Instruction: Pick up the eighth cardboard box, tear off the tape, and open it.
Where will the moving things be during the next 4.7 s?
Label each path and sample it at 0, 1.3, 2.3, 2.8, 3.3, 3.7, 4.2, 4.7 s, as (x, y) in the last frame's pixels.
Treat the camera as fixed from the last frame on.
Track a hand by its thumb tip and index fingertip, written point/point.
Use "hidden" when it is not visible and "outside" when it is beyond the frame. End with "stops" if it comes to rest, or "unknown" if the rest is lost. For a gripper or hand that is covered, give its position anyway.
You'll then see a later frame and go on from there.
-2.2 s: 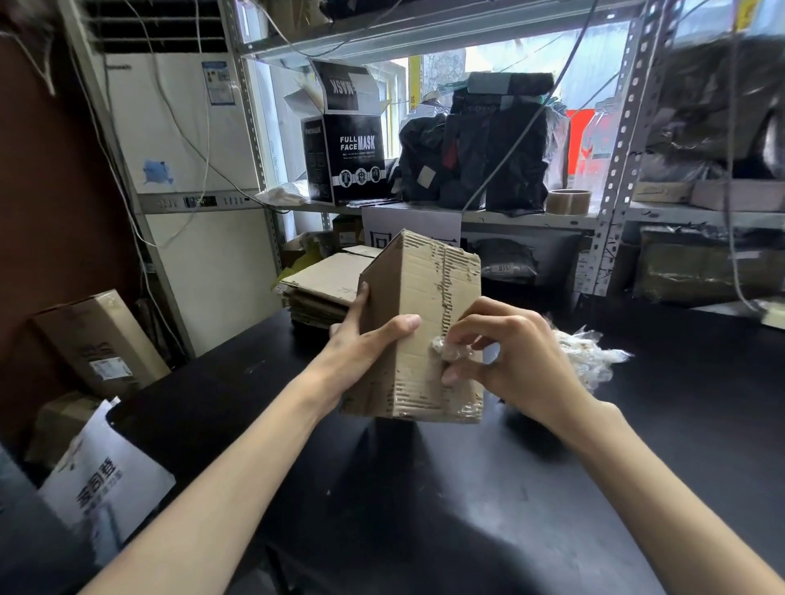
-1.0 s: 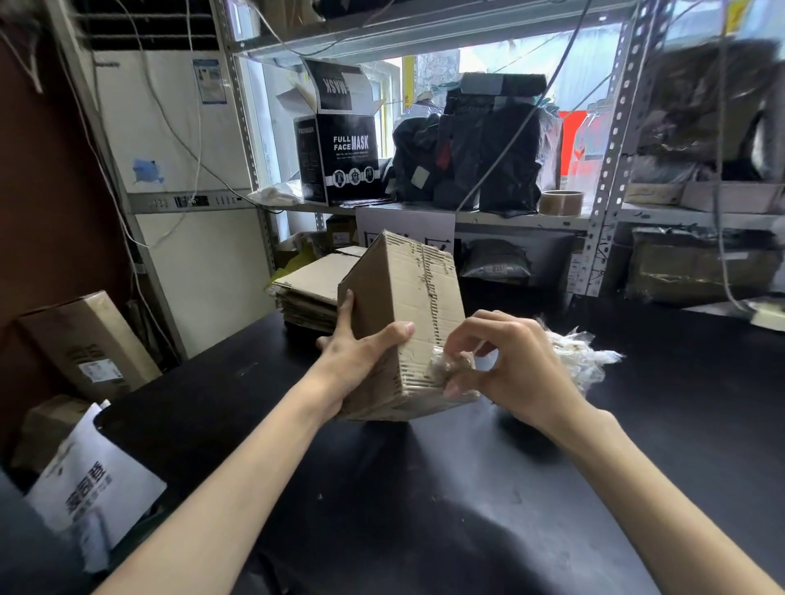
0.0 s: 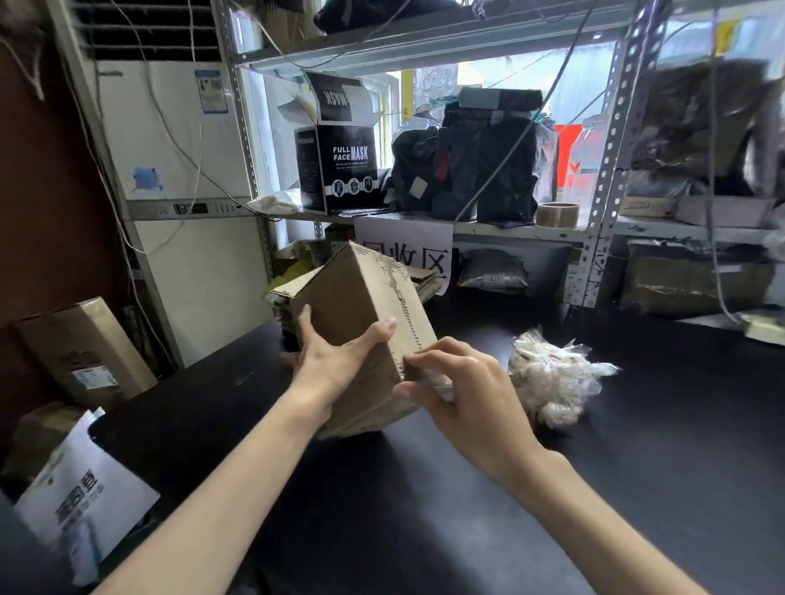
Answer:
small brown cardboard box: (364, 337) (375, 334) (383, 334) (364, 335) (362, 336) (357, 340) (364, 351) (374, 342)
crumpled strip of clear tape: (429, 379) (444, 381) (444, 377) (444, 376) (435, 372) (417, 375) (436, 363) (446, 377)
left hand: (405, 317)/(312, 297) (422, 331)/(323, 300) (437, 328)/(328, 297) (407, 325)/(305, 309) (410, 325)/(310, 309) (395, 312)/(305, 314) (383, 319)/(328, 322) (397, 318)/(326, 309)
right hand: (390, 386)/(400, 366) (405, 393)/(425, 366) (436, 397)/(434, 397) (391, 399)/(409, 349) (397, 407)/(404, 408) (408, 391)/(423, 390) (446, 375)/(461, 372) (418, 404)/(420, 357)

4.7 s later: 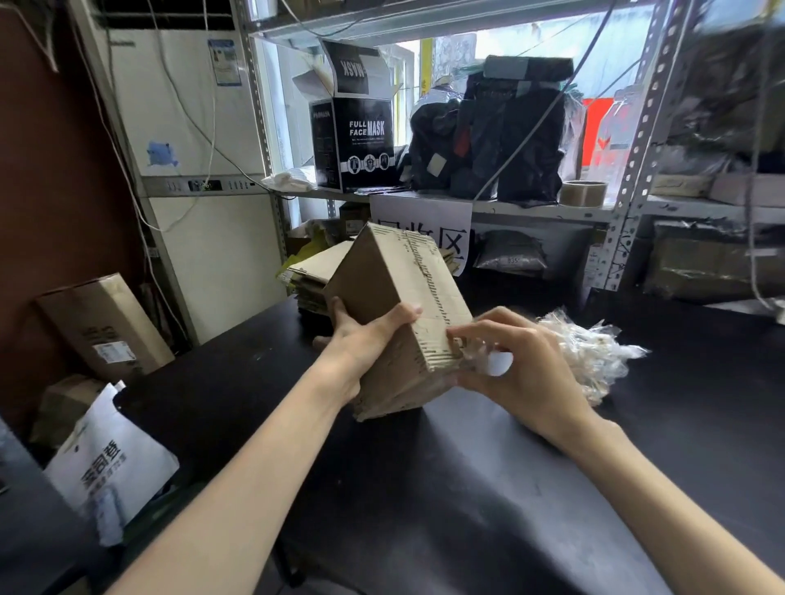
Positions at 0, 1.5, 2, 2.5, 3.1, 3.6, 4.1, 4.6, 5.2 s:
small brown cardboard box: (396, 319) (382, 312) (388, 305) (375, 301) (366, 300) (366, 317) (390, 350) (412, 364) (415, 363)
crumpled strip of clear tape: (472, 355) (470, 391) (470, 392) (467, 383) (466, 376) (454, 366) (456, 365) (472, 384) (488, 368)
left hand: (424, 293)/(346, 285) (402, 358)/(314, 283) (425, 369)/(306, 268) (390, 349)/(315, 280) (377, 341)/(300, 286) (338, 303)/(337, 306) (368, 306)/(324, 304) (431, 341)/(437, 322) (434, 358)/(439, 324)
right hand: (443, 381)/(445, 334) (476, 370)/(471, 363) (471, 367)/(470, 369) (465, 354)/(468, 366) (461, 336)/(469, 355) (459, 339)/(474, 347) (462, 337)/(460, 325) (486, 363)/(467, 351) (486, 373)/(471, 356)

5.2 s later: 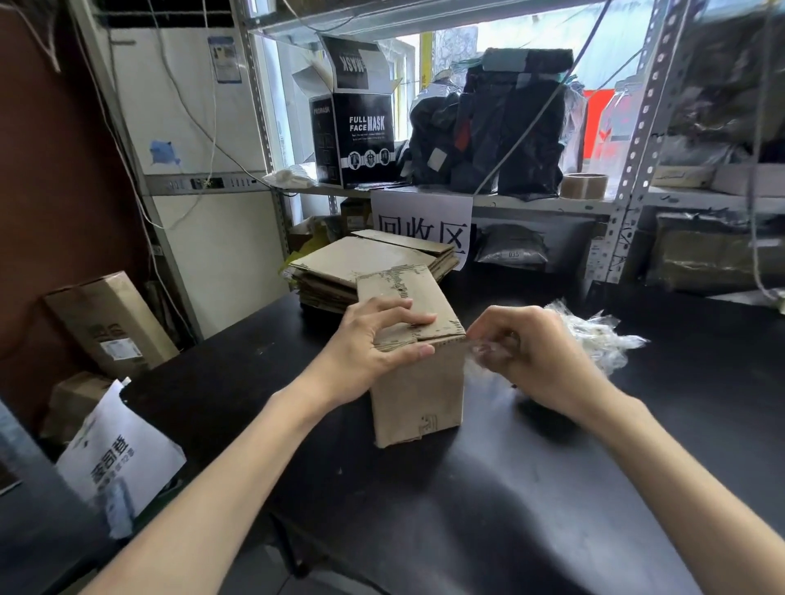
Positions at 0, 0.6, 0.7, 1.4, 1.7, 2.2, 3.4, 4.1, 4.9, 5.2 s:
small brown cardboard box: (413, 353) (410, 353) (411, 353) (404, 352) (394, 351) (408, 355) (417, 374) (405, 276) (468, 316) (488, 309)
crumpled strip of clear tape: (486, 358) (487, 337) (491, 334) (471, 360) (507, 335) (544, 337) hidden hidden hidden hidden
left hand: (432, 348)/(437, 315) (424, 349)/(432, 317) (426, 348)/(433, 317) (416, 343)/(428, 323) (384, 339)/(403, 320) (412, 346)/(429, 329) (402, 335)/(371, 358) (314, 265)/(331, 264) (448, 323)/(389, 272) (387, 322)/(386, 251)
right hand: (484, 363)/(468, 346) (467, 336)/(484, 315) (468, 331)/(478, 302) (456, 345)/(460, 335) (512, 330)/(521, 320) (564, 334)/(553, 333) (445, 317)/(465, 332) (467, 269)/(562, 196) (534, 334)/(585, 228) (598, 340)/(591, 243)

